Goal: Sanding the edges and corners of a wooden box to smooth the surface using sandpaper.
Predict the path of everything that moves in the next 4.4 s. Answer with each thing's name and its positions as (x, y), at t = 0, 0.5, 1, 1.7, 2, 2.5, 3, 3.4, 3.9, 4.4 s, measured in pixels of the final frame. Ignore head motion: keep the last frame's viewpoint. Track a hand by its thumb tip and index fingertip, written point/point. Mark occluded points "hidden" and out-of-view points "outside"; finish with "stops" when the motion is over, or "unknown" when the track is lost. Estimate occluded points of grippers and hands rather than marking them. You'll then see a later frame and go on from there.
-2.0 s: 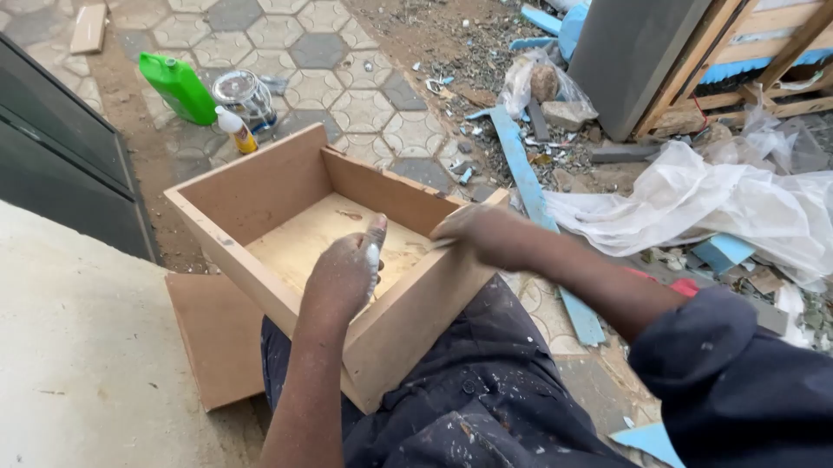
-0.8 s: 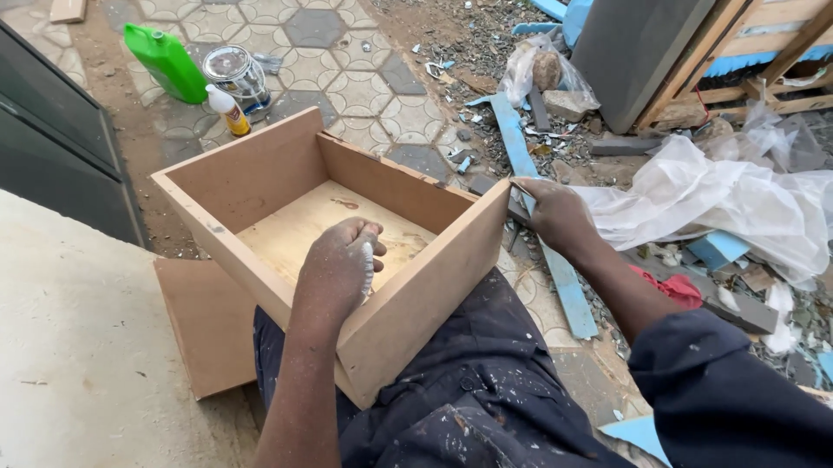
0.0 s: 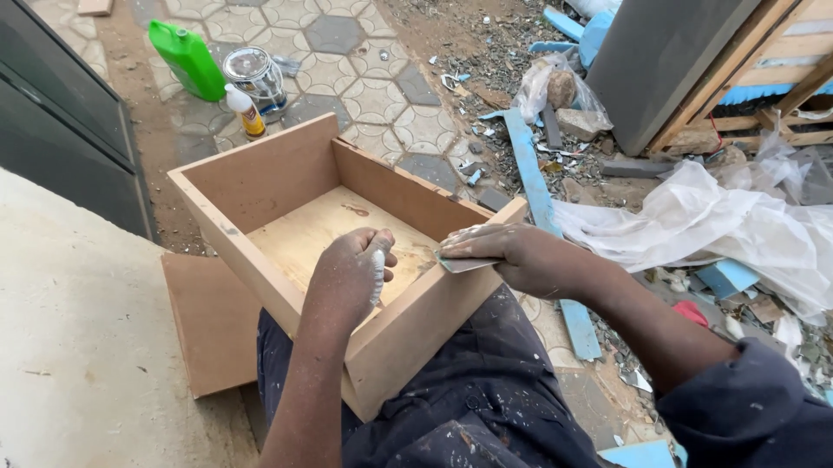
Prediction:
folded piece of sandpaper: (466, 259) (507, 222) (503, 221) (497, 227) (432, 305) (438, 286) (405, 320) (412, 315) (418, 287) (568, 220)
left hand: (385, 236)/(394, 249) (410, 265)/(392, 261) (418, 265)/(400, 264) (409, 252)/(395, 262) (402, 247)/(390, 265) (397, 241)/(390, 263) (380, 204)/(385, 235) (314, 179)/(365, 206) (319, 193)/(348, 217) (403, 242)/(400, 242)
right hand: (504, 259)/(447, 253) (527, 226)/(515, 215) (523, 227)/(501, 222) (526, 221)/(512, 218) (443, 298)/(411, 290) (454, 289)/(420, 274) (413, 347)/(362, 329) (436, 310)/(399, 294) (436, 303)/(407, 250) (575, 239)/(561, 195)

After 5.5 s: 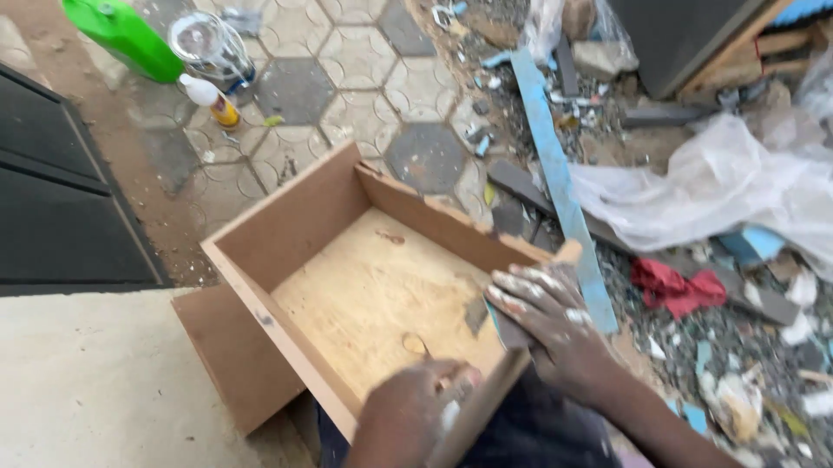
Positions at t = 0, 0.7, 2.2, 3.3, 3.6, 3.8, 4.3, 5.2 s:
open wooden drawer box: (388, 306) (392, 205) (373, 209) (346, 213) (344, 213) (347, 219) (355, 216) (354, 218)
folded piece of sandpaper: (521, 312) (505, 192) (508, 231) (460, 283) (439, 318) (452, 268) (436, 275) (490, 198)
left hand: (471, 375)/(469, 383) (419, 247)/(381, 284) (415, 264)/(409, 284) (394, 218)/(401, 246) (385, 215)/(387, 245) (390, 221)/(387, 253) (392, 204)/(398, 238) (418, 240)/(419, 247)
right hand: (529, 341)/(491, 294) (514, 193)/(491, 189) (498, 248)/(494, 202) (486, 284)/(443, 256) (450, 312)/(408, 299) (478, 277)/(437, 252) (474, 283)/(435, 266) (500, 212)/(483, 174)

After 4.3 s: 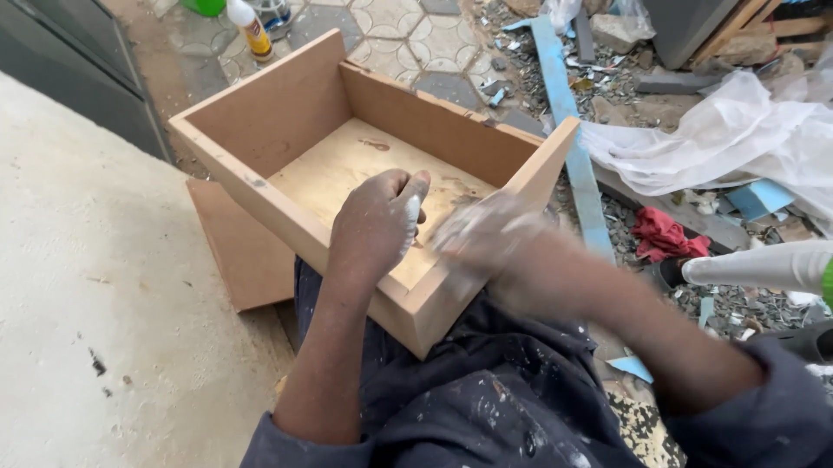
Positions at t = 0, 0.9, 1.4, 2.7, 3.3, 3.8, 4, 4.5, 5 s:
folded piece of sandpaper: (458, 260) (528, 179) (542, 180) (526, 181) (534, 192) (549, 187) (541, 181) (501, 202) (547, 183)
left hand: (422, 178)/(422, 214) (447, 224)/(443, 226) (476, 223)/(473, 196) (472, 260)/(472, 211) (468, 256)/(471, 221) (470, 257)/(465, 217) (471, 254)/(462, 218) (472, 230)/(470, 226) (460, 225)/(470, 209)
right hand: (499, 274)/(459, 250) (537, 196)/(525, 150) (516, 200)/(543, 143) (522, 193)/(525, 155) (531, 210)/(536, 166) (549, 219)/(540, 168) (546, 193)/(528, 162) (509, 236)/(510, 201) (562, 204)/(548, 154)

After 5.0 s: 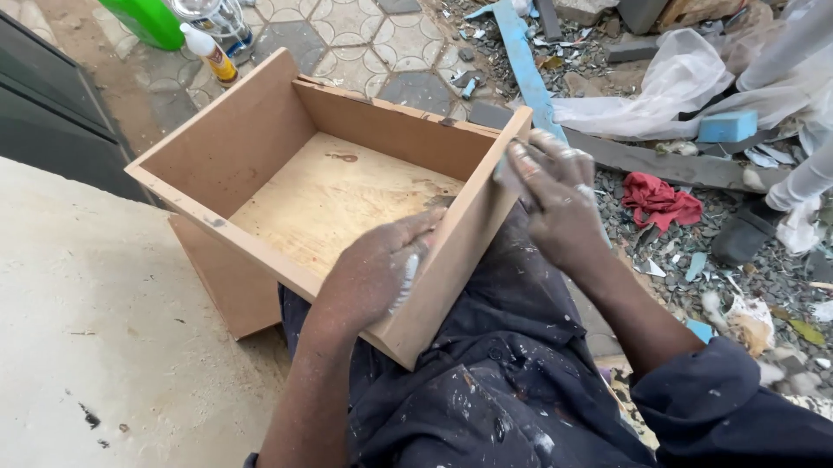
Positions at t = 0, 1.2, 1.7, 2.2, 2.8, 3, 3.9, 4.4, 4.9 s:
open wooden drawer box: (336, 199) (316, 216) (314, 224) (314, 210) (320, 207) (331, 216) (335, 206) (330, 220) (332, 204)
folded piece of sandpaper: (513, 175) (425, 286) (440, 271) (467, 224) (493, 149) (518, 141) (489, 158) (499, 151) (439, 254)
left hand: (423, 237)/(436, 217) (354, 182)/(378, 201) (344, 178)/(379, 195) (390, 190)/(397, 225) (434, 241)/(422, 215) (432, 227)/(417, 207) (427, 269)/(435, 212) (427, 273)/(429, 231) (404, 199)/(411, 213)
right hand: (531, 195)/(509, 146) (484, 267)/(396, 279) (472, 270)/(415, 259) (501, 221)/(458, 218) (528, 167)/(505, 150) (567, 144)/(516, 140) (533, 153)/(507, 143) (521, 150)/(495, 142) (432, 278)/(419, 248)

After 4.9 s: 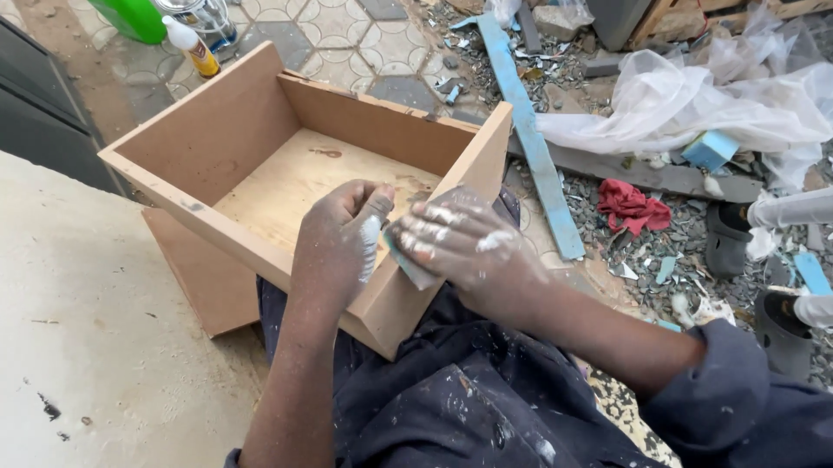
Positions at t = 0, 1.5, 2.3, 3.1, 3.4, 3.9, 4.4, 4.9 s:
open wooden drawer box: (316, 195) (304, 212) (307, 210) (312, 209) (310, 205) (311, 210) (315, 208) (310, 213)
folded piece of sandpaper: (422, 250) (476, 138) (426, 201) (463, 157) (466, 162) (470, 166) (461, 190) (459, 187)
left hand: (388, 192)/(394, 207) (374, 185)/(381, 211) (369, 183)/(374, 217) (392, 205)/(383, 215) (421, 230)/(399, 220) (405, 246)/(422, 228) (384, 208)/(389, 196) (382, 204)/(386, 196)
right hand: (414, 272)/(402, 243) (524, 120)/(472, 135) (474, 182)/(428, 182) (489, 147)/(463, 146) (494, 155)/(486, 155) (494, 193)/(465, 157) (447, 202)/(457, 192) (464, 190)/(462, 195)

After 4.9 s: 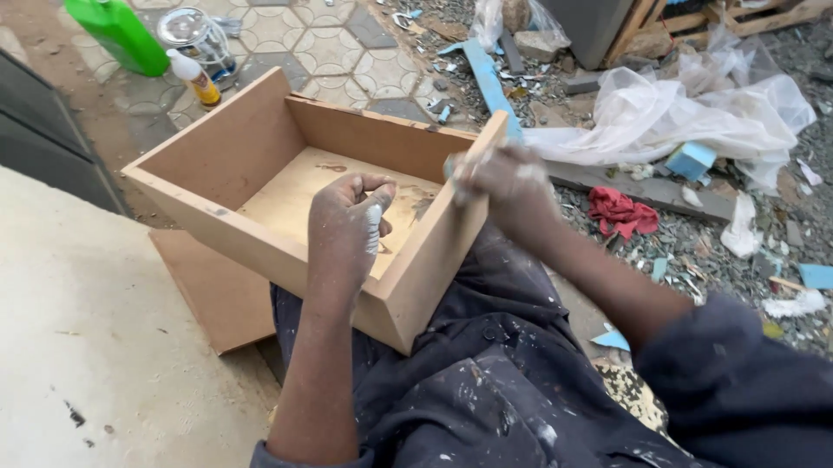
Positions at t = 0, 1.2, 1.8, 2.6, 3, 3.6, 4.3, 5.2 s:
open wooden drawer box: (323, 204) (329, 211) (339, 220) (332, 201) (336, 213) (340, 211) (344, 215) (322, 196)
folded piece of sandpaper: (462, 178) (537, 101) (516, 139) (465, 201) (531, 166) (441, 303) (544, 206) (459, 216)
left hand: (391, 193)/(394, 187) (404, 270)/(406, 244) (371, 283)/(354, 264) (381, 274)/(362, 249) (365, 277)/(375, 244) (364, 262)/(367, 241) (409, 254)/(369, 268) (424, 239)/(391, 263)
right hand: (467, 181)/(465, 186) (536, 116)/(524, 93) (533, 149)/(508, 136) (509, 228)/(516, 242) (559, 197)/(529, 151) (464, 285)/(454, 289) (559, 222)/(571, 160) (477, 231)/(451, 198)

